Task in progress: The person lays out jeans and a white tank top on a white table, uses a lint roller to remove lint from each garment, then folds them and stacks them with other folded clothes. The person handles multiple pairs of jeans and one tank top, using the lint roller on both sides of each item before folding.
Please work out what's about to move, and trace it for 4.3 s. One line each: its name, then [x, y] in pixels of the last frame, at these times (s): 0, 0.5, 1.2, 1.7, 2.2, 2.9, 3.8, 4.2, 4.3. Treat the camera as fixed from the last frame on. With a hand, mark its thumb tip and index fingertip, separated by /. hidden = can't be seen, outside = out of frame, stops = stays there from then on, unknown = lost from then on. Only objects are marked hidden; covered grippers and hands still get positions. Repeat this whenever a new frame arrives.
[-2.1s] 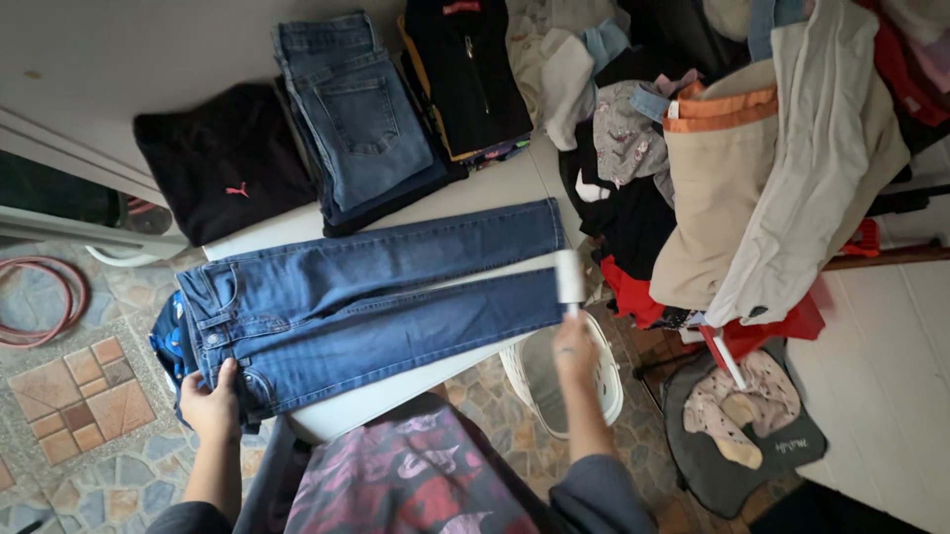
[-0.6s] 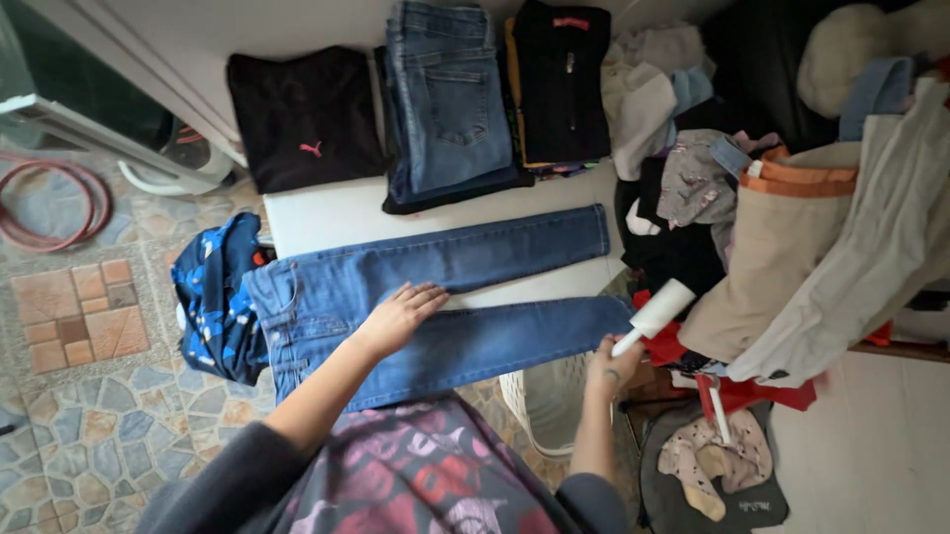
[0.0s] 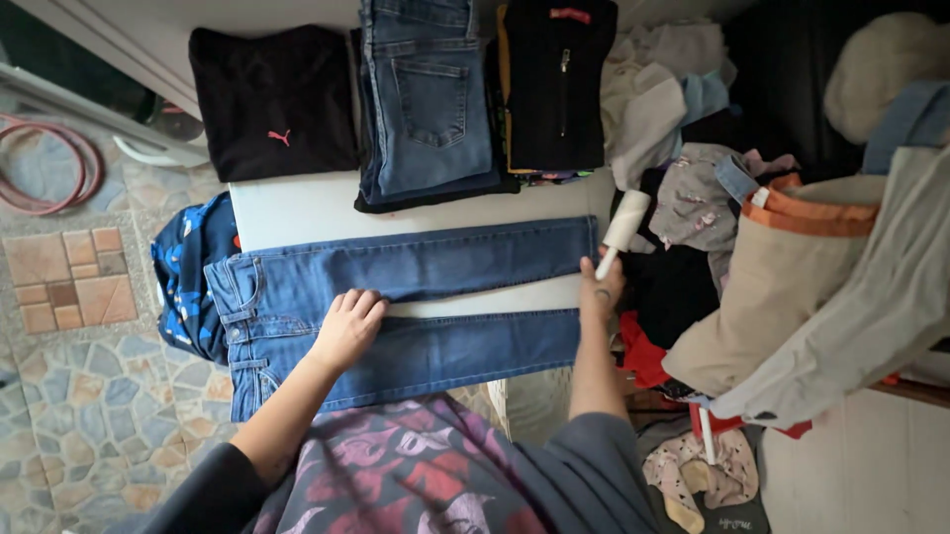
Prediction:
small blue jeans: [401, 304] [407, 304] [410, 301] [412, 306] [412, 311] [401, 316] [395, 286] stops
white lint roller: [619, 234] [628, 227] [623, 218] [628, 212] [622, 240] [594, 388] [577, 213] [584, 196] [623, 218]
left hand: [378, 316]/[387, 298] [377, 324]/[375, 315] [384, 314]/[380, 311] [379, 332]/[382, 314] [382, 346]/[394, 313] [227, 399]/[195, 371] [232, 310]/[221, 301] stops
right hand: [583, 260]/[603, 249] [593, 254]/[612, 244] [591, 248]/[609, 238] [595, 243]/[610, 237] [593, 265]/[620, 253] [549, 379]/[565, 383] [529, 220]/[538, 226] [539, 209]/[551, 209] [571, 216]/[588, 216]

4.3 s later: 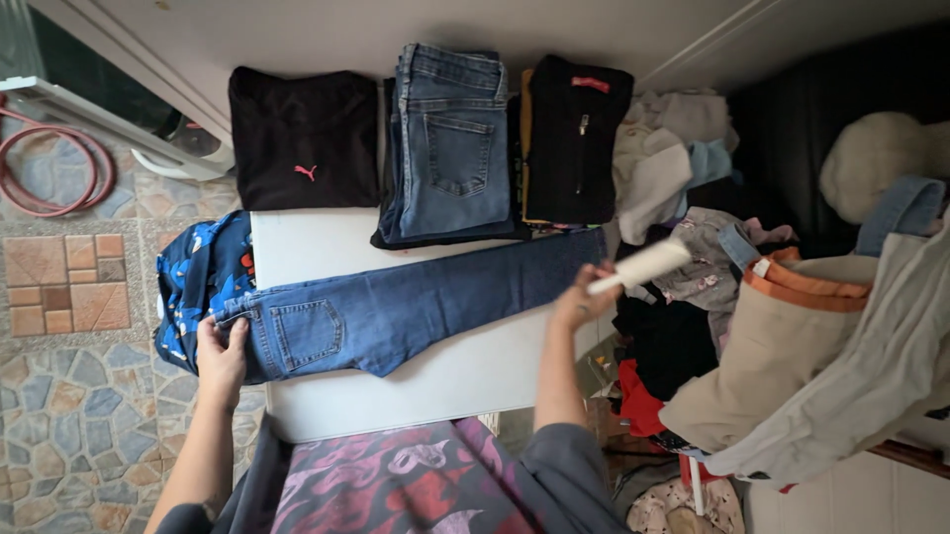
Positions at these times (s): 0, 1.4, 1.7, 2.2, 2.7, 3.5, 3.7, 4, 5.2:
small blue jeans: [408, 309] [427, 332] [422, 318] [412, 314] [400, 313] [402, 310] [401, 316] [405, 316] [421, 301]
white lint roller: [635, 271] [362, 339] [355, 328] [389, 349] [476, 337] [616, 273] [611, 267] [614, 260] [712, 317]
left hand: [242, 320]/[230, 313] [258, 301]/[249, 313] [254, 293]/[252, 308] [228, 281]/[227, 300] [230, 284]/[212, 302] [242, 283]/[214, 294] [237, 291]/[213, 297] [240, 295]/[215, 266] [228, 369]/[233, 352]
right hand: [585, 263]/[601, 265] [375, 360]/[386, 370] [362, 371]/[380, 374] [395, 384]/[407, 389] [473, 371]/[481, 370] [591, 302]/[605, 295] [593, 294]/[608, 281] [594, 286]/[610, 277] [653, 324]/[663, 313]

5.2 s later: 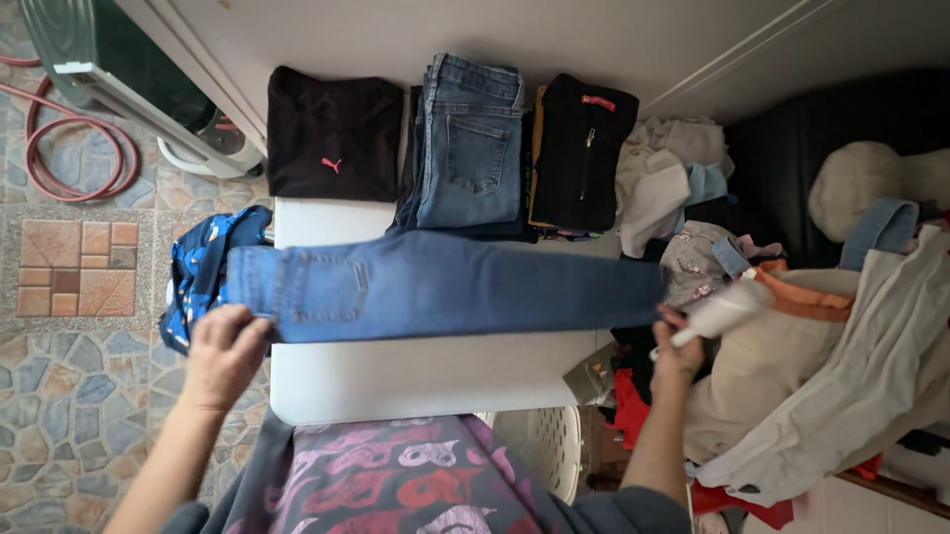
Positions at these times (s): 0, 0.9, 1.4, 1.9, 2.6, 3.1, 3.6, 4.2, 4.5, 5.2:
small blue jeans: [442, 286] [439, 293] [434, 290] [438, 294] [452, 269] [463, 266] [466, 266] [447, 283] [441, 291] [430, 300]
white lint roller: [712, 319] [351, 311] [417, 328] [551, 312] [664, 242] [656, 229] [512, 302] [541, 312] [631, 317] [642, 321]
left hand: [260, 335]/[268, 318] [284, 278]/[267, 287] [277, 278]/[255, 283] [356, 297]/[375, 269] [469, 251]/[457, 236] [459, 245]/[434, 218] [465, 301]/[471, 240] [438, 340]/[450, 254] [433, 348]/[442, 261] [430, 351]/[429, 290]
right hand: [656, 324]/[666, 315] [369, 339]/[383, 333] [432, 352]/[443, 358] [546, 341]/[548, 346] [631, 259]/[647, 256] [635, 244]/[650, 246] [523, 338]/[527, 334] [545, 349]/[548, 353] [621, 345]/[625, 354] [598, 322]/[617, 324]

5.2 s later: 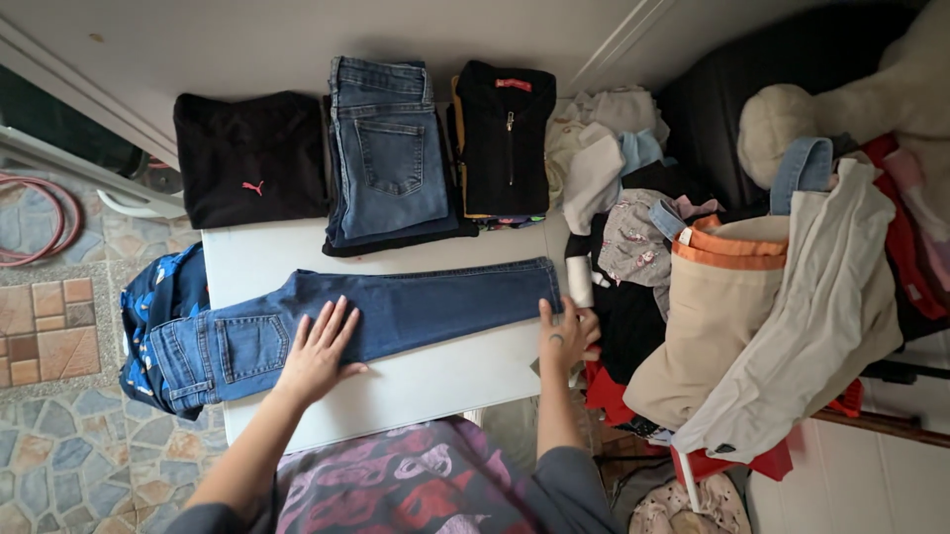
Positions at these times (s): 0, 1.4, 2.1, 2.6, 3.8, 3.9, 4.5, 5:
small blue jeans: [359, 317] [305, 338] [378, 330] [316, 339] [398, 323] [401, 324] [406, 318] [411, 314]
left hand: [368, 369]/[356, 307] [365, 326]/[352, 291] [443, 360]/[438, 323] [267, 334]/[284, 340] [452, 286]/[442, 264] [442, 304]/[430, 290] [453, 299]/[455, 305] [486, 318]/[469, 286]
right hand: [540, 307]/[561, 305] [409, 312]/[421, 277] [498, 317]/[516, 324] [279, 408]/[279, 378] [505, 355]/[527, 348] [512, 357]/[541, 347] [492, 344]/[485, 327] [448, 376]/[452, 361]

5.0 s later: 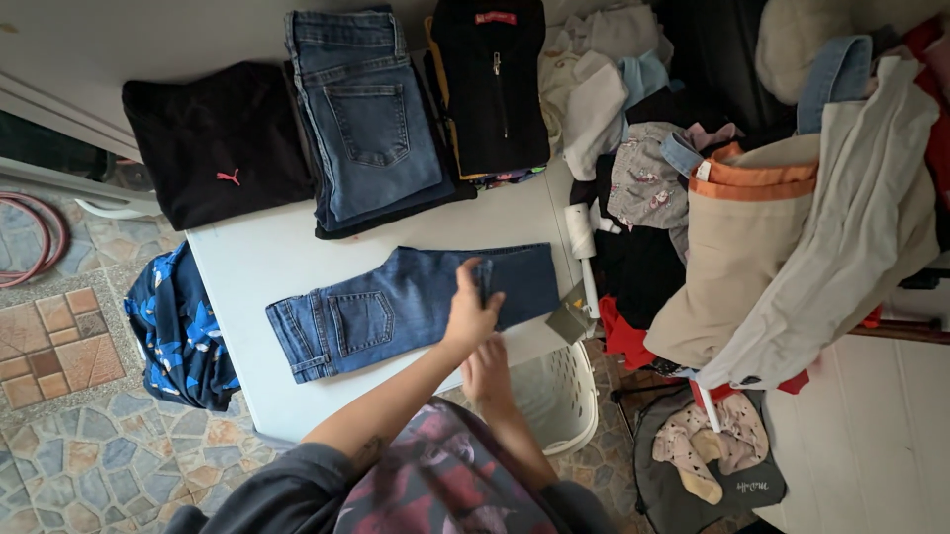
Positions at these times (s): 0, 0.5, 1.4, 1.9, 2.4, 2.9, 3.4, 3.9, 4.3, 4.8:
small blue jeans: [416, 303] [412, 301] [404, 312] [342, 333] [347, 324] [373, 328] [362, 130] [364, 141] [336, 117] [370, 115]
white tank top: [831, 230] [831, 230] [831, 230] [831, 230] [831, 230] [831, 230] [831, 230] [831, 230] [831, 230] [838, 298]
left hand: [494, 297]/[472, 266] [458, 305]/[450, 281] [476, 331]/[454, 296] [292, 358]/[303, 352] [274, 358]/[224, 348] [320, 372]/[329, 352] [362, 193]/[346, 185] [387, 211]/[386, 199] [385, 214]/[392, 216] [597, 411]/[597, 399]
right hand: [463, 359]/[465, 343] [534, 329]/[529, 318] [499, 306]/[516, 301] [337, 369]/[329, 343] [340, 318]/[354, 275] [401, 307]/[414, 295] [416, 137]/[428, 107] [270, 112]/[258, 52] [336, 144]/[343, 90] [713, 408]/[742, 418]

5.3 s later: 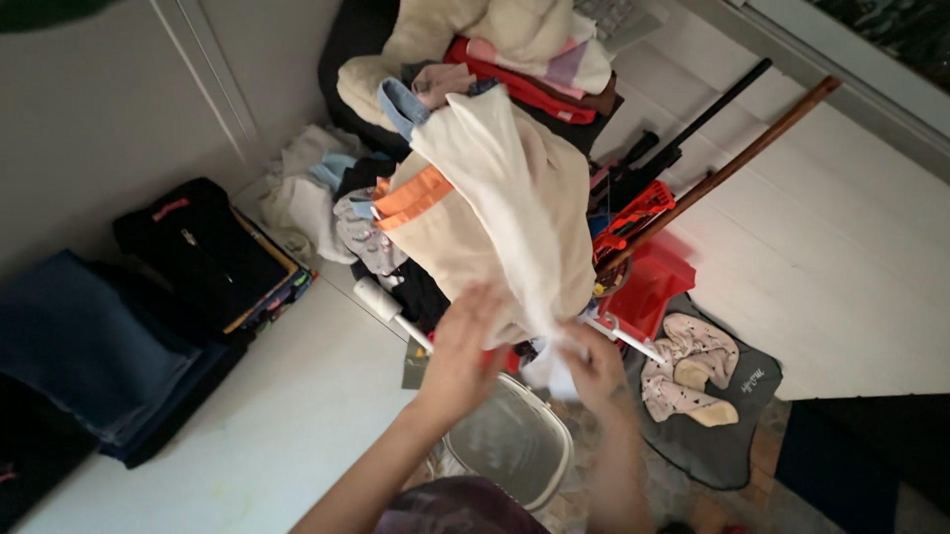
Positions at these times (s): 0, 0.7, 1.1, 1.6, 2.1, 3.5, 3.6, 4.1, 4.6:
white lint roller: [389, 311] [389, 311] [389, 311] [389, 311] [389, 311] [389, 311] [389, 311] [362, 294] [261, 413]
white tank top: [505, 223] [378, 406] [152, 475] [243, 463] [254, 461] [228, 405] [236, 415] [244, 426] [245, 442]
left hand: [495, 354]/[500, 303] [236, 450]/[236, 428] outside [169, 477]/[132, 458] outside/[150, 530] [104, 533]/[108, 508] outside/[152, 518] outside/[182, 527] outside
right hand: [561, 352]/[566, 328] [472, 354]/[466, 343] [344, 375]/[330, 380] [305, 445]/[322, 413] [361, 409]/[364, 398] [307, 397]/[311, 348] [330, 398]/[330, 365] [339, 330]/[344, 315] [241, 413]/[239, 415]

